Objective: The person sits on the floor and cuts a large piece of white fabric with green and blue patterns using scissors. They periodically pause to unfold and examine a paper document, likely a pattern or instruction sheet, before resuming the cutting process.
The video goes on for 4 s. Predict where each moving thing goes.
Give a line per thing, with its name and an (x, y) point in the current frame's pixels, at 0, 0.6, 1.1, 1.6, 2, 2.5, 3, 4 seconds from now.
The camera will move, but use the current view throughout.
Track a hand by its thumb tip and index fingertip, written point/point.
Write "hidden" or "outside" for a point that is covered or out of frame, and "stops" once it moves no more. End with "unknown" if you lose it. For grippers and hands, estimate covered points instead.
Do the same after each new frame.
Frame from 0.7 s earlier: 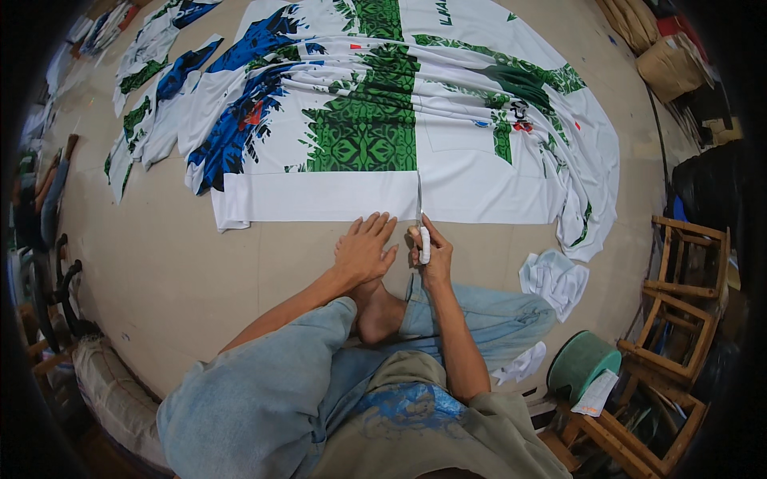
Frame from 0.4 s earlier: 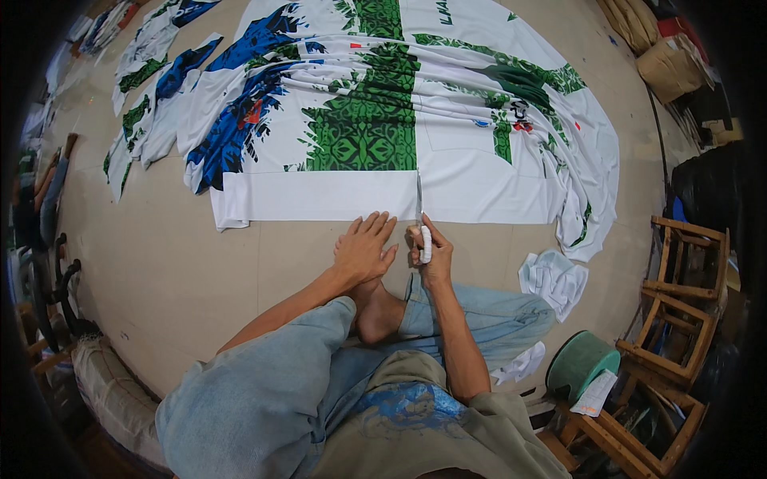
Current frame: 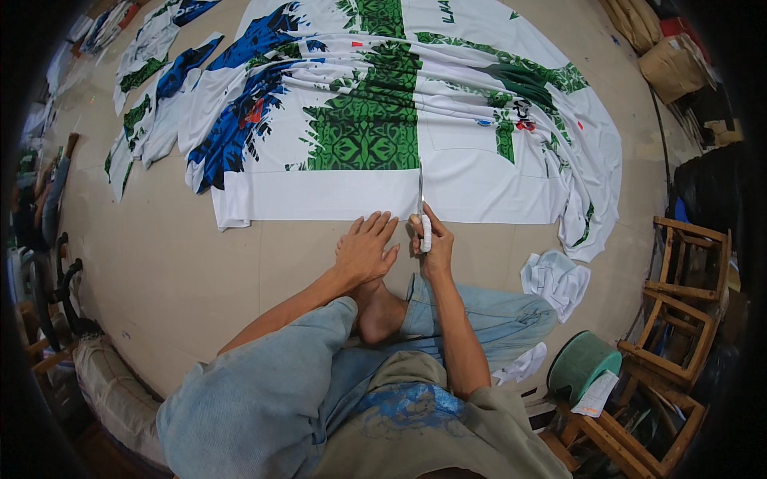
white-handled scissors: (423, 216) (424, 205) (423, 195) (423, 191) (425, 182) (422, 179) (424, 176) (522, 242)
left hand: (394, 249)/(394, 218) (395, 249)/(393, 219) (395, 249)/(394, 218) (396, 250)/(394, 219) (396, 249)/(393, 219) (396, 249)/(393, 220) (396, 249)/(393, 220) (377, 288)/(395, 275)
right hand: (414, 220)/(422, 205) (415, 209)/(423, 195) (414, 199)/(422, 186) (412, 194)/(421, 180) (414, 184)/(423, 172) (411, 182)/(421, 169) (412, 180)/(422, 166) (512, 244)/(525, 237)

